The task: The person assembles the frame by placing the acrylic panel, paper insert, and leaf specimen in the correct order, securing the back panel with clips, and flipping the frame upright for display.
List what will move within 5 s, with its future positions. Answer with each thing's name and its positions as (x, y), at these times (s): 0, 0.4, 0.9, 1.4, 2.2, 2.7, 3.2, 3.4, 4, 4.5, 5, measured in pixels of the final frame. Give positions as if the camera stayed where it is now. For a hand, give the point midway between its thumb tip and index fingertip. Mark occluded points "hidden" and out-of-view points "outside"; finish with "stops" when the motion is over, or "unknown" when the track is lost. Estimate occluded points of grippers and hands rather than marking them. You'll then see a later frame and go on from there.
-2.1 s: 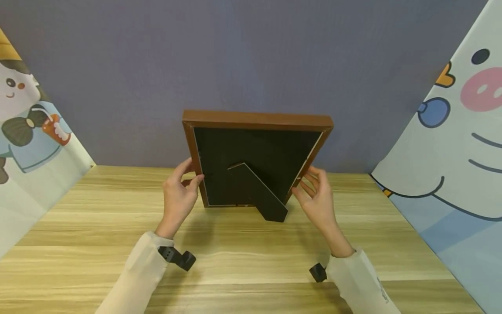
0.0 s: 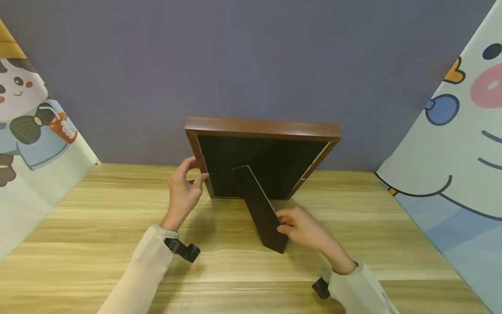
left hand: (204, 167) (208, 170) (210, 173) (210, 175) (211, 176) (211, 178) (211, 179) (211, 180) (213, 184) stops
right hand: (277, 229) (275, 240) (271, 252) (269, 255) (274, 266) (267, 281) (268, 278) (269, 277) (274, 270) (275, 268) (285, 258)

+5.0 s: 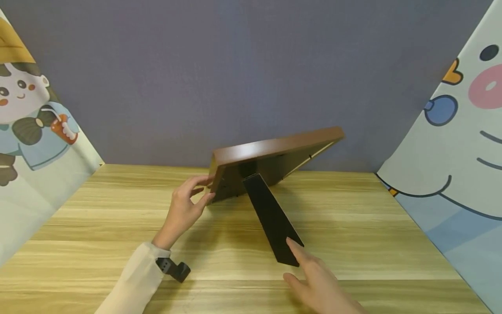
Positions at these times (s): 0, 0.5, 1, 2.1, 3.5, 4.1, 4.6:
left hand: (214, 188) (215, 191) (215, 194) (217, 196) (226, 203) (231, 207) (235, 210)
right hand: (287, 258) (294, 249) (295, 236) (305, 220) (302, 205) (300, 191) (299, 189)

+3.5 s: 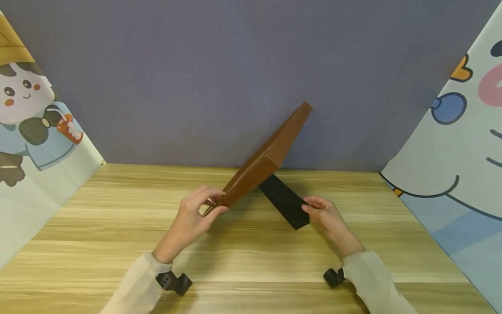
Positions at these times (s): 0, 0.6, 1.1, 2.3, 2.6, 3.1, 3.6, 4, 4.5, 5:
brown wooden picture frame with leaves: (258, 164) (259, 165) (261, 166) (267, 174) (269, 178) (271, 184) (269, 190) (263, 195) (260, 196) (256, 195)
left hand: (227, 204) (232, 208) (236, 211) (266, 222) (275, 230) (290, 239) (241, 180) (215, 166) (214, 172) (208, 176)
right hand: (305, 205) (302, 192) (301, 191) (321, 179) (327, 177) (333, 173) (335, 172) (337, 170) (336, 164) (330, 151)

